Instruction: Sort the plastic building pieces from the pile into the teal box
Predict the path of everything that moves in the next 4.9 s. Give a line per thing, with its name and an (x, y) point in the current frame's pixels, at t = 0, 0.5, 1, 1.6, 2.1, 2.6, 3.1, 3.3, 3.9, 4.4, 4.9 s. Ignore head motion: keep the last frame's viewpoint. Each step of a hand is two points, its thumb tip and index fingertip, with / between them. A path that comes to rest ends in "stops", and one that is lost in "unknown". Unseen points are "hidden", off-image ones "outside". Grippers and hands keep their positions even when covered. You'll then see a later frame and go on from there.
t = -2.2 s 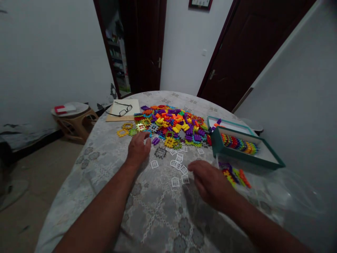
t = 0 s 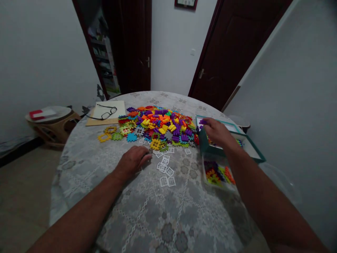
stack of yellow, green and grey gear pieces: (156, 144) (156, 144) (154, 145) (147, 152) (149, 153) (149, 152) (148, 151) (147, 151) (146, 152) (145, 153) (149, 155)
left hand: (150, 155)/(148, 155) (141, 150)/(142, 146) (145, 154)/(147, 152) (141, 155)/(146, 150) (143, 157)/(146, 156) (145, 157)/(148, 155) (144, 156)/(148, 150) (144, 156)/(148, 152) (144, 156)/(148, 150) (144, 157)/(147, 154) (146, 161)/(148, 157)
right hand: (206, 126)/(201, 120) (189, 128)/(187, 125) (159, 146)/(160, 144) (155, 156)/(152, 156) (161, 152)/(164, 146) (165, 150)/(165, 147) (159, 151)/(155, 152) (156, 153)/(151, 152) (155, 155)/(150, 152) (158, 151)/(157, 149) (160, 150)/(159, 147)

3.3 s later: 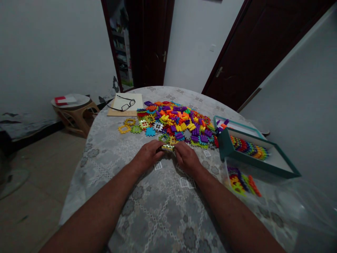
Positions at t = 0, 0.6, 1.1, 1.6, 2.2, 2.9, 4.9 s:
left hand: (163, 152)/(167, 149) (163, 152)/(168, 147) (164, 153)/(167, 151) (166, 158)/(168, 154) (165, 157)/(169, 146) (164, 154)/(170, 143) (158, 145)/(162, 143)
right hand: (175, 151)/(170, 149) (174, 152)/(169, 148) (177, 148)/(176, 146) (179, 148)/(178, 145) (173, 150)/(169, 151) (167, 155)/(166, 151) unknown

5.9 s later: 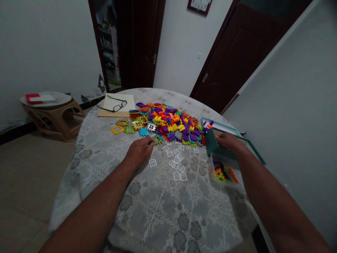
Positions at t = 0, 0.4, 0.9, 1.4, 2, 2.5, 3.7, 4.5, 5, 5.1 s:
stack of grey and blue gear pieces: hidden hidden hidden hidden (187, 148) (184, 151) (154, 148) (155, 146) stops
left hand: (152, 144)/(155, 143) (154, 150)/(158, 141) (155, 152)/(153, 150) (156, 152)/(155, 148) (157, 154)/(157, 151) (151, 141)/(151, 146) (149, 153)/(153, 150) (149, 155)/(155, 150) (152, 152)/(156, 150) (150, 151)/(154, 149)
right hand: (215, 139)/(218, 144) (188, 145)/(186, 142) (168, 138)/(171, 128) (174, 159)/(167, 153) (190, 149)/(188, 145) (184, 150)/(186, 148) (159, 147)/(158, 145) (161, 151)/(157, 142) (160, 149)/(157, 143) (166, 145)/(163, 141)

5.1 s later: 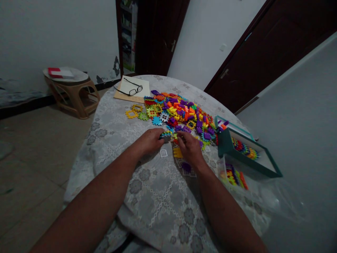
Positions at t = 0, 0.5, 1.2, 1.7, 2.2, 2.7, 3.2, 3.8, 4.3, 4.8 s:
stack of grey and blue gear pieces: (166, 136) (165, 136) (164, 136) (164, 135) (164, 135) (164, 134) (163, 132) (163, 136) (164, 135) (160, 127)
purple ridged block: (186, 167) (187, 166) (196, 150) (203, 151) (198, 142) (227, 118) hidden hidden hidden hidden
left hand: (162, 141)/(165, 139) (160, 140)/(166, 136) (161, 139)/(164, 136) (161, 139)/(164, 137) (160, 138)/(163, 136) (162, 136)/(164, 134) (161, 136)/(163, 133) (161, 138)/(164, 134) (160, 139)/(164, 135) (158, 131)/(161, 128)
right hand: (179, 138)/(176, 133) (186, 168)/(185, 160) (199, 153)/(195, 145) (201, 153)/(202, 147) (197, 144)/(197, 143) (223, 123)/(221, 120) (230, 120)/(231, 118) (183, 147)/(185, 142) (192, 146)/(192, 142) (171, 156)/(172, 149)

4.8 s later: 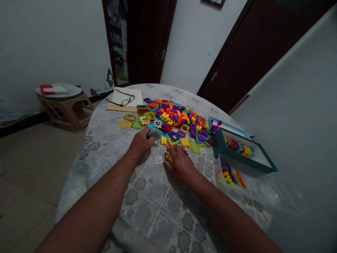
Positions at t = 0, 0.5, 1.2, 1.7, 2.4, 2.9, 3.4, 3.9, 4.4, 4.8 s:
stack of grey and blue gear pieces: (153, 134) (152, 134) (154, 135) (158, 141) (161, 145) stops
yellow ridged block: (168, 157) (166, 144) (168, 142) (225, 116) hidden hidden hidden hidden hidden hidden
left hand: (151, 138)/(154, 135) (151, 137)/(153, 133) (152, 138)/(154, 135) (154, 145)/(158, 140) (156, 148)/(162, 142) stops
right hand: (166, 162)/(167, 154) (165, 148)/(164, 140) (166, 147)/(165, 137) (222, 120)/(222, 119) (207, 119)/(205, 117) (166, 131)/(159, 127) (174, 147)/(169, 141) (186, 134)/(186, 137) (192, 137)/(193, 139) (179, 148)/(177, 144)

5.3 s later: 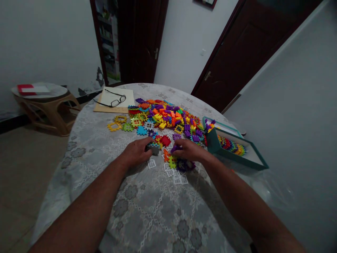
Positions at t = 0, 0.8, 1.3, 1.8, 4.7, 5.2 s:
stack of grey and blue gear pieces: (154, 148) (152, 147) (156, 147) (176, 146) hidden (223, 141)
left hand: (149, 151)/(154, 144) (150, 150)/(153, 144) (157, 151)/(159, 139) (158, 152)/(160, 142) (160, 154)/(158, 148) (158, 155)/(159, 150)

